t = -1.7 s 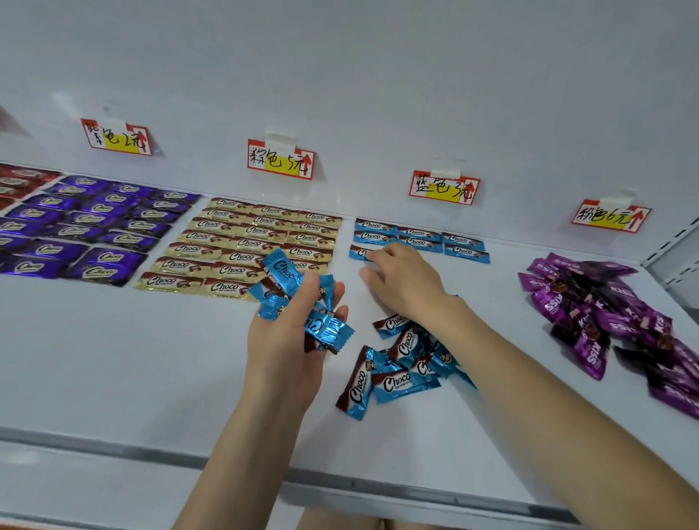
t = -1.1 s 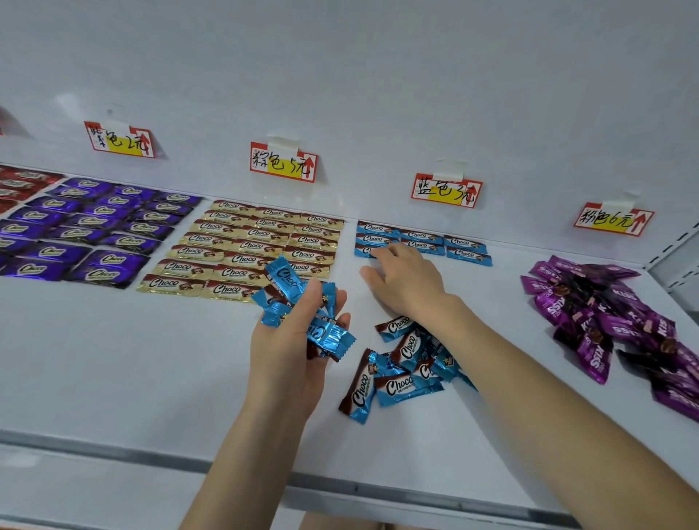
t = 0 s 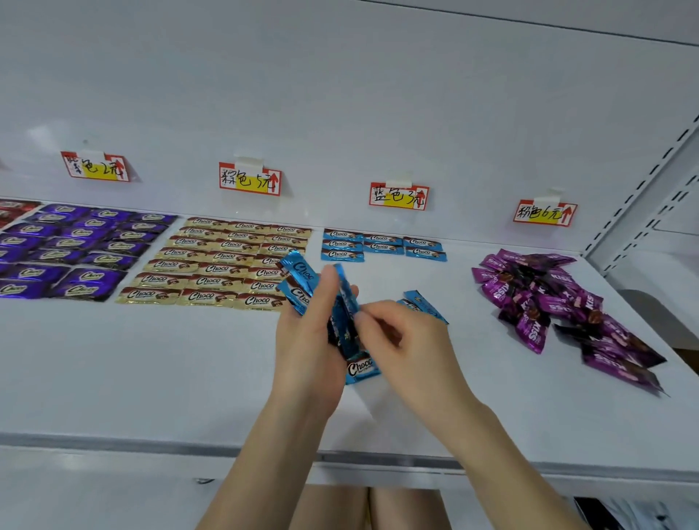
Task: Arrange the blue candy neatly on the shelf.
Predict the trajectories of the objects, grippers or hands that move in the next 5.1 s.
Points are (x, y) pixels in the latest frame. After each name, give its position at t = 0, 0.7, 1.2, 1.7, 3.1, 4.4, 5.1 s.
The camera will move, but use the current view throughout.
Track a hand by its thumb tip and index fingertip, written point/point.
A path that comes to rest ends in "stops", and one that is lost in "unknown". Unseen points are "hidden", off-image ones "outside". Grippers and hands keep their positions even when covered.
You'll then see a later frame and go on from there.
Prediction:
blue Choco candy packet: (345, 291) (392, 265) (403, 273) (385, 259) stops
blue Choco candy packet: hidden hidden hidden hidden (371, 283) (431, 270) (425, 262)
bunch of blue candy packets: (315, 297) (317, 287) (310, 288) (309, 288) (336, 293) (339, 286) (336, 286)
left hand: (335, 267)/(341, 266) (343, 277)/(336, 265) (323, 284)/(312, 269) (324, 280)/(312, 269) (368, 285)/(364, 266) (356, 285)/(355, 271) (348, 278)/(344, 266)
right hand: (354, 314)/(344, 328) (402, 262)/(407, 248) (412, 264)/(420, 257) (381, 265)/(382, 270) (376, 302)/(369, 286) (436, 269)/(431, 267) (425, 263)/(422, 259)

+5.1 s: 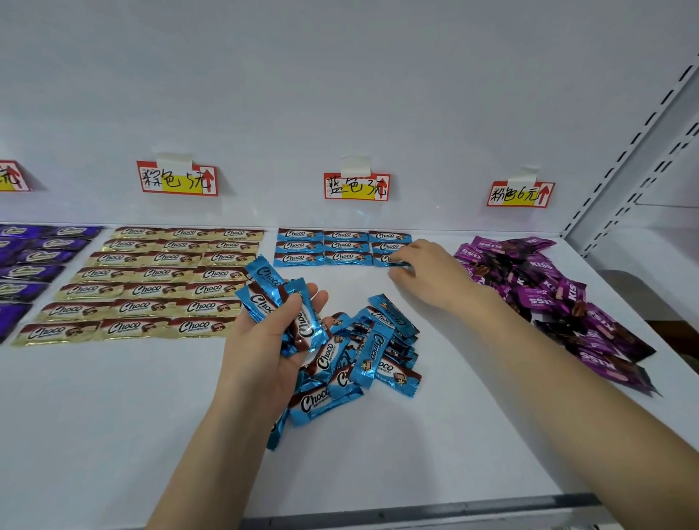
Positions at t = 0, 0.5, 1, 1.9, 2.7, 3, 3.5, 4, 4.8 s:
blue Choco candy packet: hidden hidden hidden (323, 356) (297, 292) (295, 282) (287, 276) stops
bunch of blue candy packets: (282, 304) (279, 305) (278, 305) (260, 363) (215, 335) (188, 328) (186, 325) (193, 327) (244, 349)
left hand: (296, 293)/(290, 279) (296, 295)/(290, 280) (299, 303)/(286, 277) (275, 339)/(291, 330) (240, 320)/(235, 308) (200, 306)/(194, 300) (197, 303)/(193, 298) (200, 306)/(200, 301) (271, 329)/(282, 316)
right hand: (392, 261)/(389, 256) (386, 250)/(386, 253) (390, 258)/(388, 257) (324, 356)/(328, 346) (300, 296)/(290, 271) (290, 281)/(298, 263) (284, 288)/(286, 272) (285, 286)/(287, 268) (253, 279)/(248, 256)

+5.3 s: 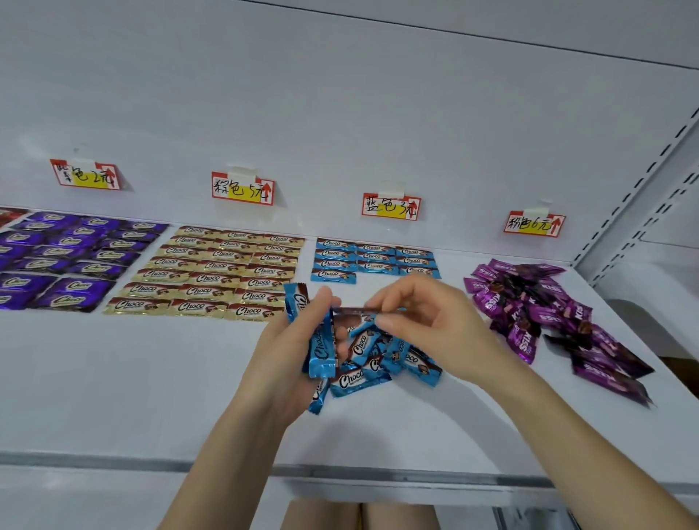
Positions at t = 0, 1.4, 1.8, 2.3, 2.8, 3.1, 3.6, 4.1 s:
blue Choco candy packet: (360, 314) (394, 284) (382, 279) (373, 279) (371, 279) (377, 278) stops
blue Choco candy packet: hidden hidden hidden hidden hidden (327, 312) (364, 322) (386, 301)
bunch of blue candy packets: (312, 329) (300, 310) (299, 312) (296, 313) (298, 313) (298, 319) (305, 325) (327, 319)
left hand: (334, 289)/(346, 299) (309, 297)/(306, 278) (309, 293)/(306, 277) (306, 292)/(303, 278) (311, 301)/(307, 283) (328, 299)/(332, 281) (340, 307)/(341, 295) (362, 305)/(364, 294)
right hand: (373, 319)/(378, 313) (401, 281)/(411, 274) (381, 288)/(377, 287) (373, 282)/(370, 278) (373, 280)/(368, 271) (350, 299)/(350, 297) (370, 335)/(362, 326) (396, 302)/(395, 304)

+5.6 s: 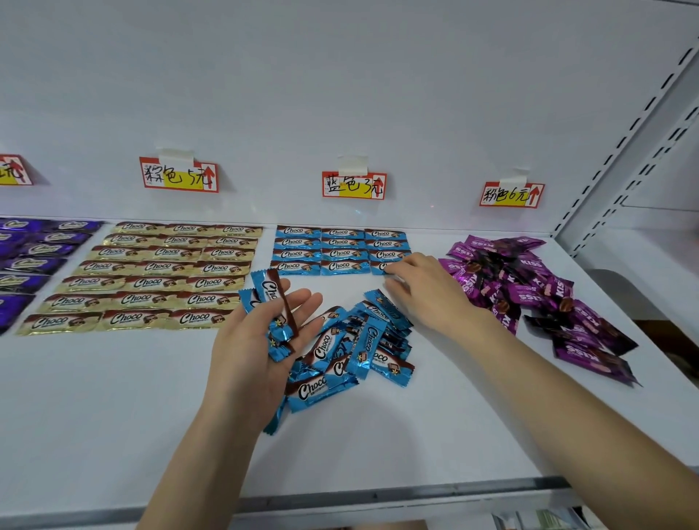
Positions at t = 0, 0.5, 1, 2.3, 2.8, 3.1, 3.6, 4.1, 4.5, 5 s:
blue Choco candy packet: hidden hidden (275, 316) (288, 284) stops
blue Choco candy packet: hidden hidden hidden (198, 348) (202, 348) (210, 334) (281, 330) (378, 270) (349, 283) (347, 281)
bunch of blue candy packets: (271, 313) (261, 312) (242, 352) hidden hidden hidden hidden hidden hidden hidden
heap of blue candy packets: (349, 346) (349, 346) (349, 346) (349, 346) (349, 346) (349, 346) (349, 346) (349, 346) (368, 344) (367, 346)
left hand: (284, 296)/(288, 280) (274, 294)/(279, 277) (265, 304)/(282, 294) (190, 319)/(194, 308) (184, 326)/(189, 313) (197, 312)/(198, 310) (250, 315)/(260, 317) (320, 324)/(314, 303) (369, 363)/(365, 315) (362, 367)/(363, 320)
right hand: (387, 271)/(384, 265) (390, 261)/(384, 249) (283, 325)/(272, 320) (281, 293)/(279, 284) (281, 290)/(278, 282) (270, 278)/(262, 268) (294, 328)/(283, 323) (376, 277)/(371, 260) (355, 284)/(348, 273) (353, 282)/(347, 277)

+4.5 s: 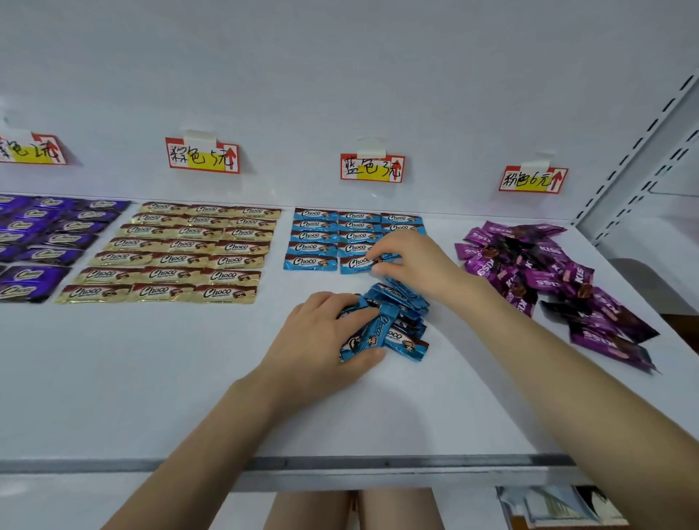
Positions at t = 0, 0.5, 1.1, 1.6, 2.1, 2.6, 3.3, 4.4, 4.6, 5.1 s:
heap of blue candy packets: (382, 325) (381, 326) (381, 326) (365, 344) (378, 351) (387, 347) (403, 344) (423, 324) (429, 313) (433, 309)
left hand: (384, 340)/(380, 294) (377, 344)/(379, 299) (374, 332)/(360, 284) (355, 291)/(344, 270) (384, 390)/(354, 296) (373, 346)/(361, 322) (346, 302)/(348, 300) (271, 299)/(266, 328) (331, 322)/(316, 335) (370, 347)/(346, 345)
right hand: (371, 266)/(365, 255) (369, 263)/(363, 259) (383, 261)/(382, 262) (368, 341)/(365, 309) (401, 360)/(395, 318) (405, 358)/(400, 318) (402, 357)/(399, 317) (416, 331)/(411, 312) (423, 319)/(422, 301) (438, 302)/(446, 286)

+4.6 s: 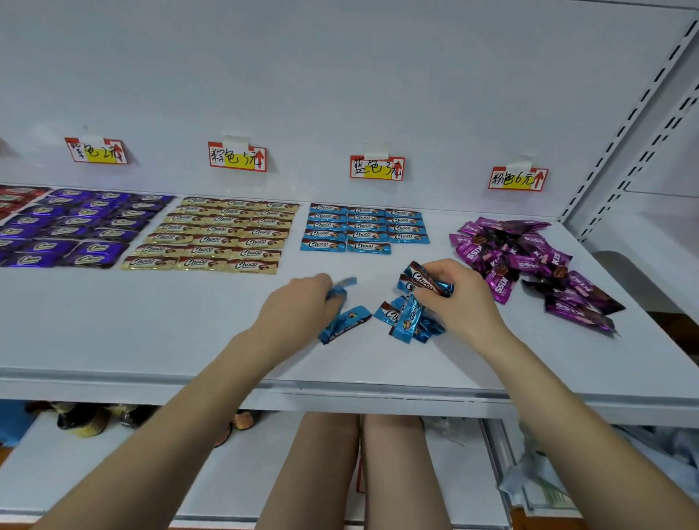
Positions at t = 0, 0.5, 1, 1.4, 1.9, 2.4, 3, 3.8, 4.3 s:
blue Choco candy packet: hidden hidden hidden hidden (362, 240) (383, 234) (430, 233) (420, 261) (413, 254)
heap of blue candy packets: (422, 285) (425, 281) (361, 253) (339, 259) (338, 273) (348, 278) (345, 273) (339, 278) (337, 280)
left hand: (339, 285)/(326, 297) (371, 308)/(350, 307) (347, 245)/(363, 240) (326, 233)/(347, 226) (346, 240)/(359, 233) (372, 259)/(365, 246) (367, 254)/(353, 238) (361, 253)/(357, 248) (357, 254)/(354, 249)
right hand: (415, 286)/(414, 270) (427, 271)/(433, 255) (377, 237)/(374, 221) (349, 239)/(341, 220) (358, 239)/(354, 231) (386, 212)/(379, 219) (439, 227)/(443, 220) (414, 262)/(413, 263) (409, 258)/(409, 260)

